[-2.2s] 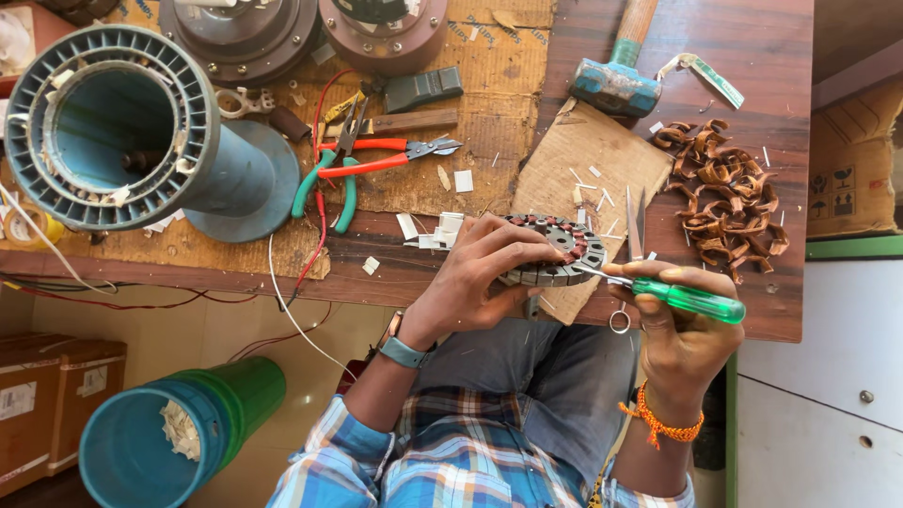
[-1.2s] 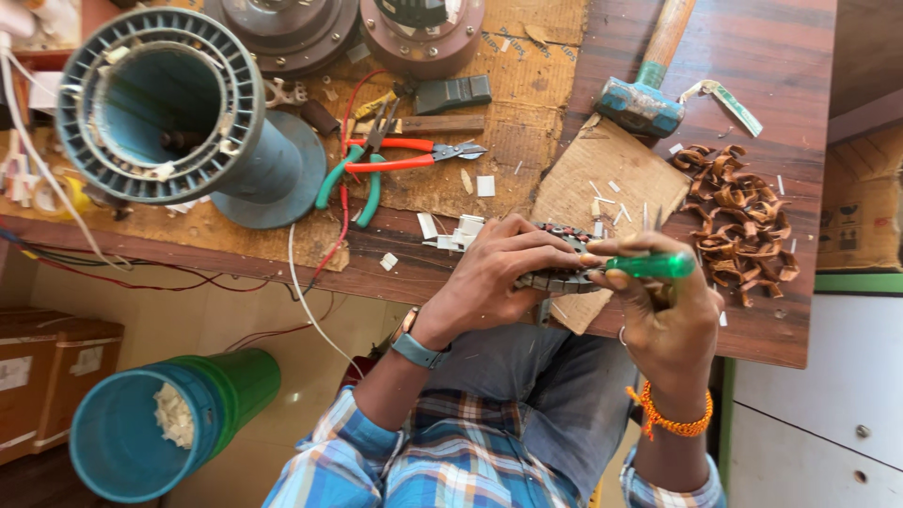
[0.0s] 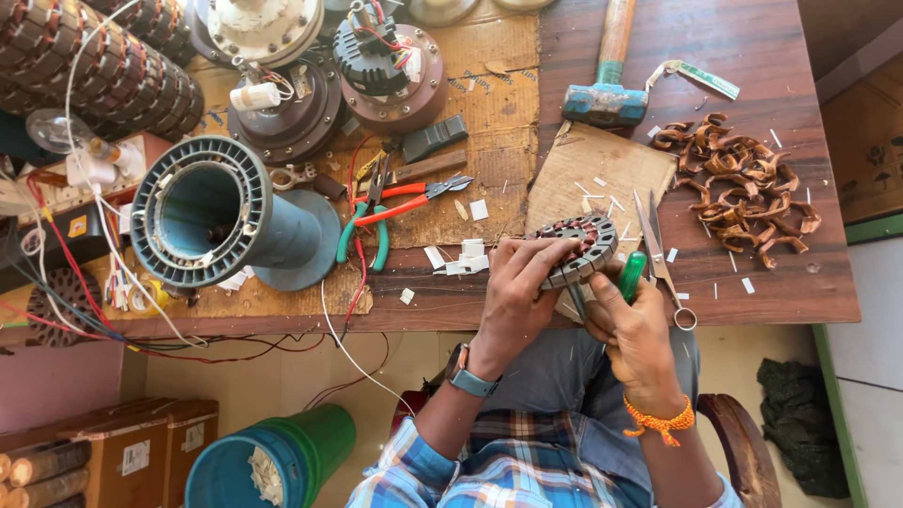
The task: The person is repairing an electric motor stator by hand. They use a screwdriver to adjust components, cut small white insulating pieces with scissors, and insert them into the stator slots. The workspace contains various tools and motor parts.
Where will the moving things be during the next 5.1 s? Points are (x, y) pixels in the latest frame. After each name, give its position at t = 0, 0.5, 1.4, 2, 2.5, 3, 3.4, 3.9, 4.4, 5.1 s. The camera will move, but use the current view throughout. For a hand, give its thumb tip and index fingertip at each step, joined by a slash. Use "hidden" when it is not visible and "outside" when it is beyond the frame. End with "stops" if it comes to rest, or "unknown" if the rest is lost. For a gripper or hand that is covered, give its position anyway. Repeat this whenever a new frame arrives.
round motor stator with shaft: (578, 250) (583, 246) (590, 226) (592, 228) (594, 223) (595, 224) (595, 222) (557, 220) (551, 210) (555, 206)
green-handled screwdriver: (631, 274) (634, 276) (635, 266) (640, 267) (639, 256) (638, 253) (667, 285) (712, 292) (697, 177) (667, 216)
left hand: (558, 283)/(573, 238) (559, 277)/(584, 231) (568, 266)/(589, 222) (573, 270)/(597, 221) (596, 280)/(599, 216) (591, 274)/(601, 219) (583, 298)/(591, 219) (519, 206)/(520, 178) (586, 234)/(519, 189) (576, 222)/(532, 194)
right hand: (599, 277)/(588, 269) (611, 270)/(605, 257) (621, 251)/(607, 240) (624, 246)/(613, 239) (628, 240)/(614, 226) (624, 234)/(610, 222) (669, 263)/(656, 261) (675, 275)/(687, 248) (663, 173)/(667, 168) (710, 227)/(708, 216)

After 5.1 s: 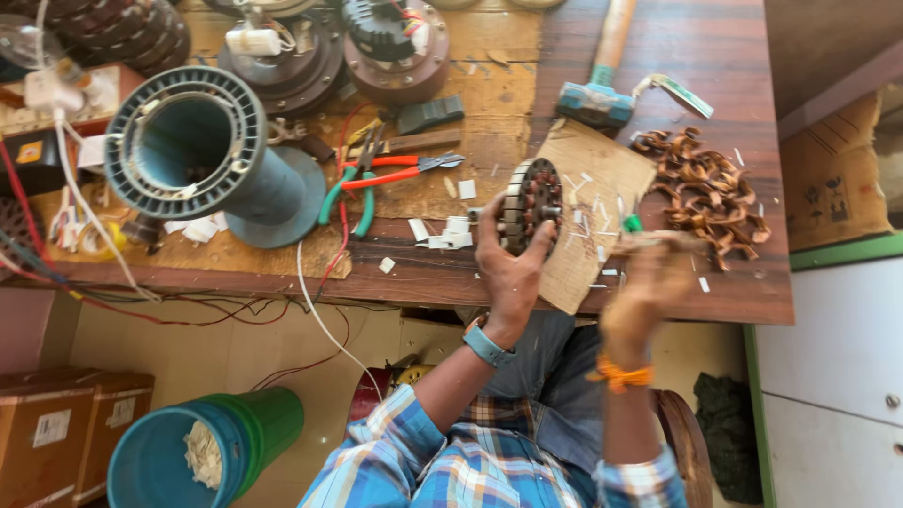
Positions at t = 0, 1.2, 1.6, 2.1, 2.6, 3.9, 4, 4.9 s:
round motor stator with shaft: (532, 207) (586, 249) (580, 255) (584, 258) (586, 265) (594, 253) (593, 253) (596, 262)
green-handled screwdriver: (632, 226) (664, 230) stops
left hand: (550, 225)/(512, 193) (584, 266)/(575, 190) (577, 272)/(586, 223) (579, 273)/(585, 233) (570, 282)/(588, 235) (584, 268)/(596, 234) (590, 271)/(598, 236) (588, 283)/(595, 254)
right hand: (666, 242)/(665, 233) (608, 273)/(618, 270) (597, 276)/(608, 277) (602, 281)/(613, 276) (600, 291)/(615, 286) (624, 273)/(613, 259) (625, 271)/(611, 257) (616, 282)/(613, 264)

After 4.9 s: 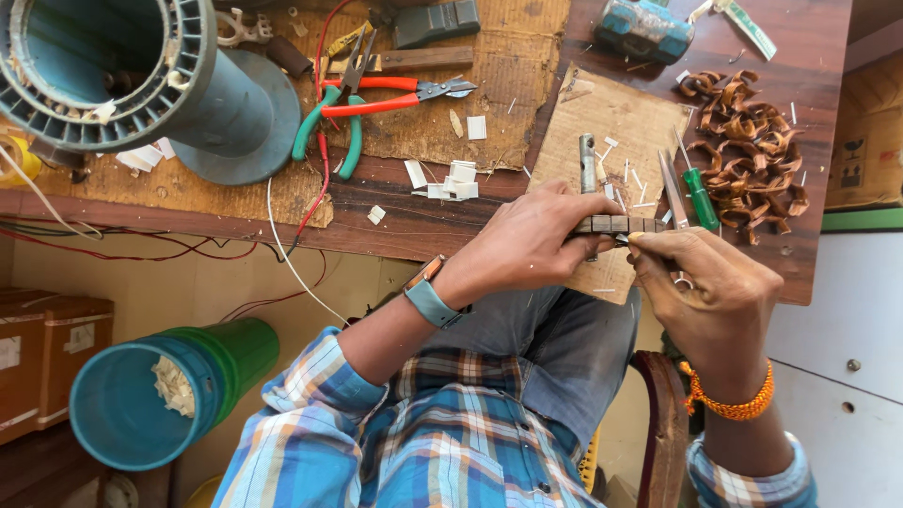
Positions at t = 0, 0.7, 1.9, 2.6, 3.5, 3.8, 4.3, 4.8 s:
round motor stator with shaft: (618, 226) (625, 224) (591, 257) (582, 277) (589, 272) (577, 274) (583, 284) (604, 261)
left hand: (604, 248)/(615, 213) (609, 249)/(618, 213) (582, 277)/(585, 233) (581, 286)/(575, 253) (579, 293)/(591, 244) (573, 288)/(570, 249) (580, 317)/(579, 274) (588, 282)/(583, 245)
right hand: (640, 252)/(642, 232) (647, 260)/(630, 239) (589, 274)/(612, 226) (581, 287)/(595, 253) (597, 283)/(613, 238) (599, 291)/(610, 259) (585, 312)/(608, 280) (664, 282)/(654, 251)

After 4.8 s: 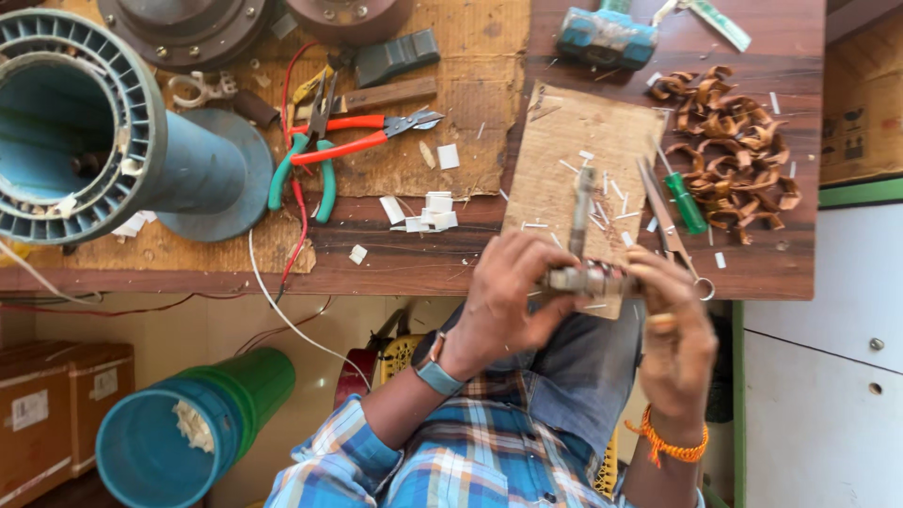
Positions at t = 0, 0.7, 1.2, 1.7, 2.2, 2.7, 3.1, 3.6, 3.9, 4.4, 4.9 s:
round motor stator with shaft: (590, 279) (598, 263) (601, 259) (598, 260) (601, 265) (608, 265) (614, 265) (589, 262) (572, 262) (582, 264) (582, 258)
green-handled screwdriver: (681, 198) (748, 206) (785, 301) (718, 304) (730, 324) (667, 315) (697, 333) (755, 331) (721, 330) (699, 357) (684, 321)
left hand: (577, 300)/(567, 265) (570, 281)/(585, 245) (590, 273)/(585, 233) (595, 280)/(587, 239) (600, 287)/(595, 247) (612, 284)/(610, 243) (615, 282)/(613, 247) (589, 282)/(593, 244) (573, 285)/(578, 245) (576, 286)/(579, 245) (582, 281)/(590, 236)
right hand: (651, 299)/(640, 265) (759, 218)/(792, 199) (791, 310)/(828, 248) (670, 293)/(813, 265) (691, 305)/(804, 292) (631, 287)/(708, 277) (655, 301)/(686, 279) (737, 312)/(743, 279) (704, 302)/(713, 271) (666, 309)/(688, 288) (645, 272)/(668, 252)

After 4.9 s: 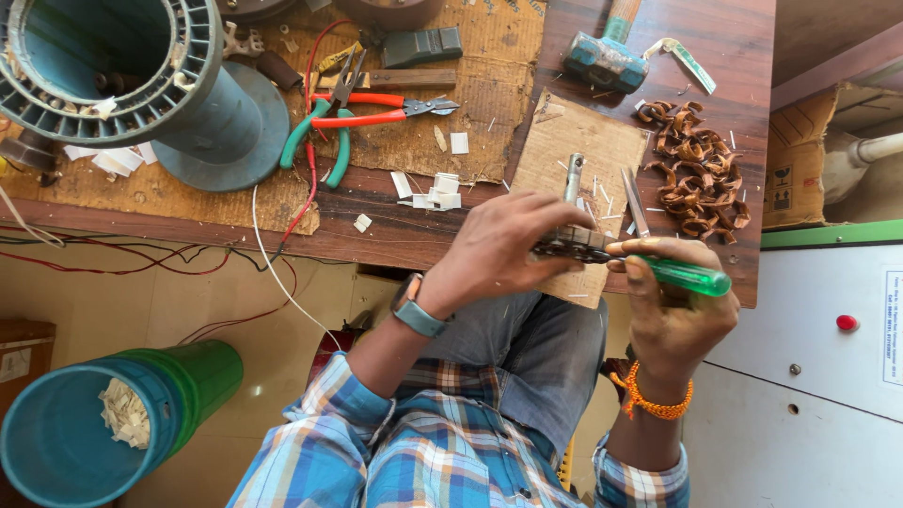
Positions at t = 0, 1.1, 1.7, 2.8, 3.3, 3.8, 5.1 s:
round motor stator with shaft: (571, 247) (559, 238) (560, 239) (571, 227) (565, 232) (569, 234) (554, 237)
green-handled screwdriver: (677, 272) (689, 280) (692, 264) (674, 279) (564, 163) stops
left hand: (569, 269)/(581, 226) (546, 251)/(545, 217) (546, 255)/(549, 221) (560, 234)/(569, 205) (551, 245)/(565, 210) (550, 244)/(567, 213) (534, 253)/(555, 220)
right hand: (630, 256)/(649, 243) (659, 265)/(669, 246) (659, 242)/(656, 234) (619, 248)/(627, 246) (630, 184)/(633, 163) (581, 253)/(575, 237) (561, 247)/(565, 264)

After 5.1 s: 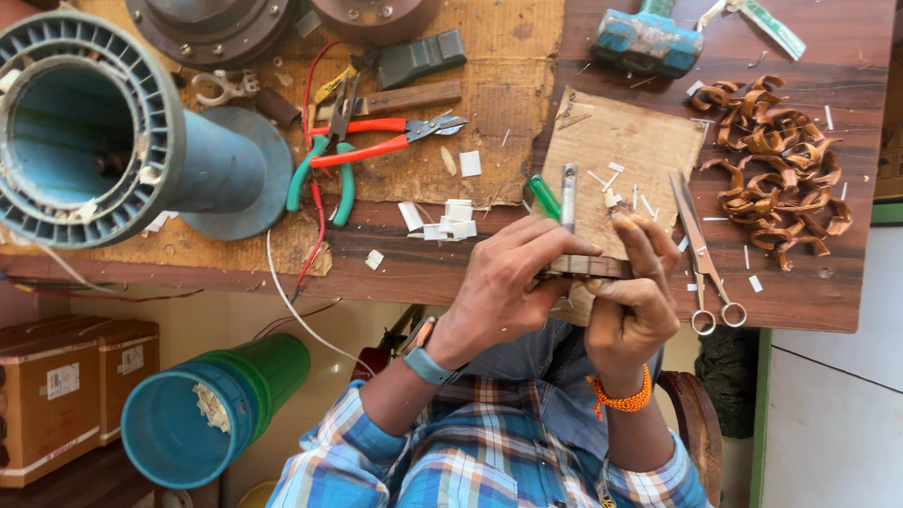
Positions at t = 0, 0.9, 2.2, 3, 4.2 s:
round motor stator with shaft: (586, 267) (571, 227) stops
steel scissors: (700, 257) (700, 257) (700, 257) (707, 293) (736, 261)
small white insulating piece: hidden hidden (408, 234) (429, 260) (515, 309)
left hand: (564, 282)/(586, 249) (406, 213)/(412, 195) (424, 265)/(410, 229) (429, 275)/(423, 247) (517, 306)/(522, 283)
right hand: (599, 269)/(603, 291) (694, 258)/(678, 237) (789, 337)/(771, 325) (721, 288)/(735, 271) (696, 255)/(713, 219)

